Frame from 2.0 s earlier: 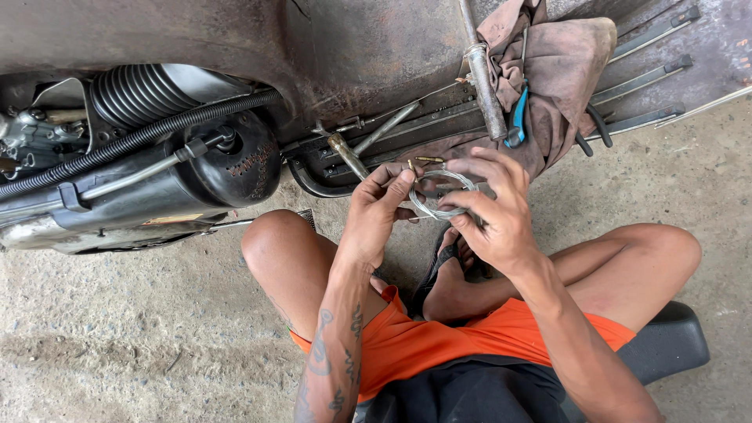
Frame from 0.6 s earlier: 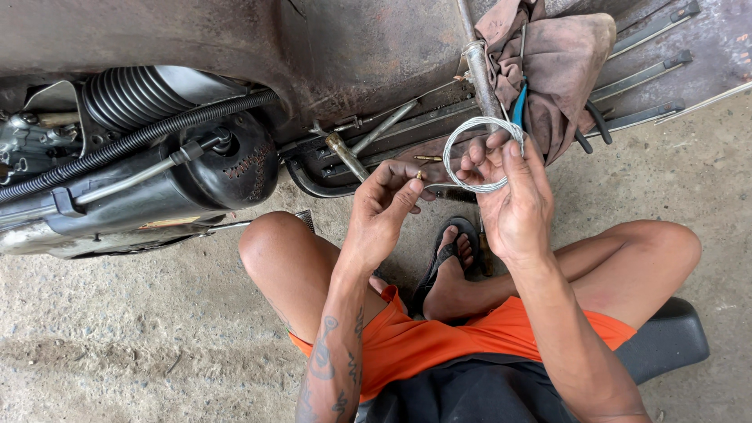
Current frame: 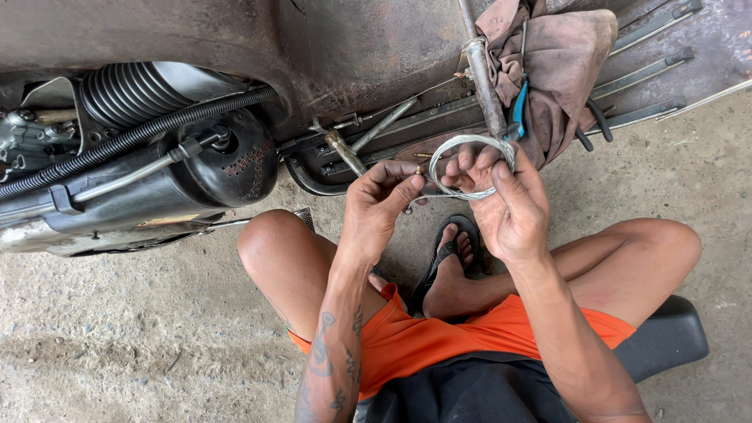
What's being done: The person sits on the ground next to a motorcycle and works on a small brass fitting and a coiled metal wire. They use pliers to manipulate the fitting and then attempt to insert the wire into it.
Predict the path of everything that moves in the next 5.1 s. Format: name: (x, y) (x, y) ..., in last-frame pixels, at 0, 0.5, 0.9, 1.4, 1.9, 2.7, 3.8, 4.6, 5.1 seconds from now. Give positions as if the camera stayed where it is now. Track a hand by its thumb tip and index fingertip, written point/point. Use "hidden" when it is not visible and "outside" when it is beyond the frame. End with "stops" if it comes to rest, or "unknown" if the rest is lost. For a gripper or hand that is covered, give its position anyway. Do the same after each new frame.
small brass fitting: (419, 172) (415, 170) (407, 166) (415, 169) (412, 172) (415, 177) (413, 182) (416, 180) (408, 186)
coiled silver wire cable: (471, 167) (448, 194) (433, 194) (428, 203) (459, 186) (459, 190) (461, 207) (464, 201) (457, 203)
left hand: (422, 181)/(421, 175) (421, 179)/(417, 169) (411, 173)/(405, 163) (414, 174)/(409, 165) (411, 173)/(413, 162) (411, 173)/(419, 162) (414, 188)/(417, 161) (416, 183)/(413, 174) (395, 169)/(401, 209)
right hand: (501, 165)/(482, 163) (461, 184)/(453, 203) (442, 205)/(424, 185) (437, 172)/(433, 162) (445, 173)/(448, 167) (450, 177)/(443, 172) (452, 181)/(448, 178) (449, 175)/(447, 176) (441, 182)/(437, 179)

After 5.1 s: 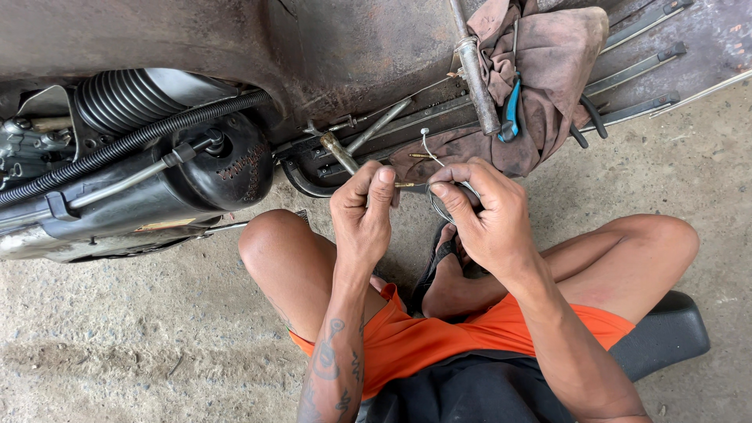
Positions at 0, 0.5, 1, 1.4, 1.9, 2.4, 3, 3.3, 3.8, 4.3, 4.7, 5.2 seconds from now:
small brass fitting: (403, 184) (407, 172) (404, 177) (405, 178) (409, 181) (408, 181) (412, 177) (411, 176) (413, 176) (415, 174) stops
coiled silver wire cable: (452, 200) (456, 196) (453, 196) (457, 187) (464, 188) (454, 206) (464, 186) (462, 186) (463, 186) (459, 198) (461, 189) (456, 190)
left hand: (390, 168)/(397, 208) (406, 175)/(409, 162) (409, 182)/(405, 160) (410, 182)/(407, 163) (416, 183)/(415, 170) (412, 183)/(411, 173) (419, 179)/(418, 166) (419, 178)/(419, 166) (421, 180)/(421, 168) (420, 177)/(422, 164) (419, 175)/(419, 161) (422, 177)/(428, 166)

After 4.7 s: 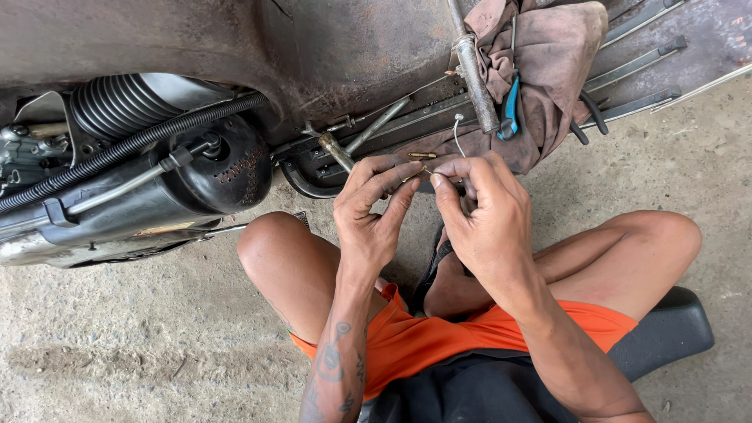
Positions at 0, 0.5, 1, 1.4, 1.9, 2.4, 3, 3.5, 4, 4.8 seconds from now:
small brass fitting: (412, 174) (411, 172) (409, 170) (412, 170) (421, 166) (425, 165) (407, 158) (418, 162) (418, 163) (430, 159)
left hand: (419, 176)/(419, 161) (422, 178)/(428, 166) (413, 171)/(414, 151) (415, 170)/(410, 146) (417, 172)/(424, 164) (421, 174)/(422, 166) (400, 162)/(398, 154) (413, 168)/(408, 159) (416, 169)/(412, 162) (427, 176)/(424, 163)

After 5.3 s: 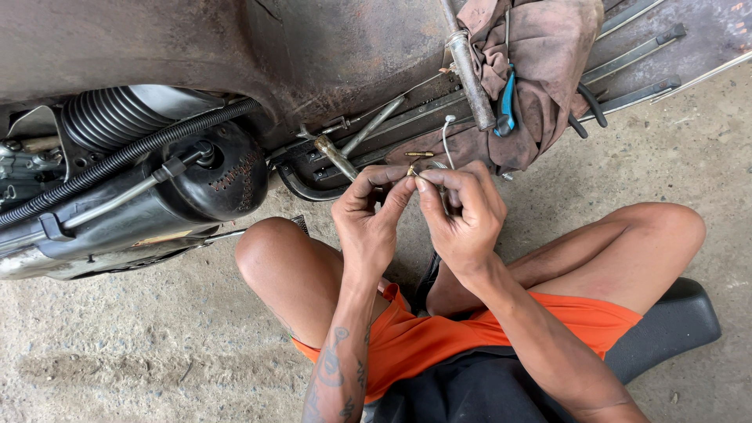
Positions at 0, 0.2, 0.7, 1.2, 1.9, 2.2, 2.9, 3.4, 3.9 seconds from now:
small brass fitting: (410, 172) (403, 165) (387, 170) (389, 171) (393, 174) (399, 178) (406, 182) (399, 199) (410, 181)
left hand: (415, 178)/(409, 168) (409, 176)/(406, 169) (387, 174)/(391, 168) (383, 175)/(391, 166) (389, 178)/(390, 168) (399, 178)/(400, 169) (408, 185)/(411, 180) (391, 175)/(395, 229) (412, 180)/(414, 180)
right hand: (423, 176)/(425, 172) (435, 173)/(434, 168) (421, 176)/(422, 169) (414, 178)/(415, 172) (417, 177)/(411, 171) (421, 179)/(415, 176) (430, 175)/(424, 172) (416, 195)/(412, 194) (430, 175)/(427, 175)

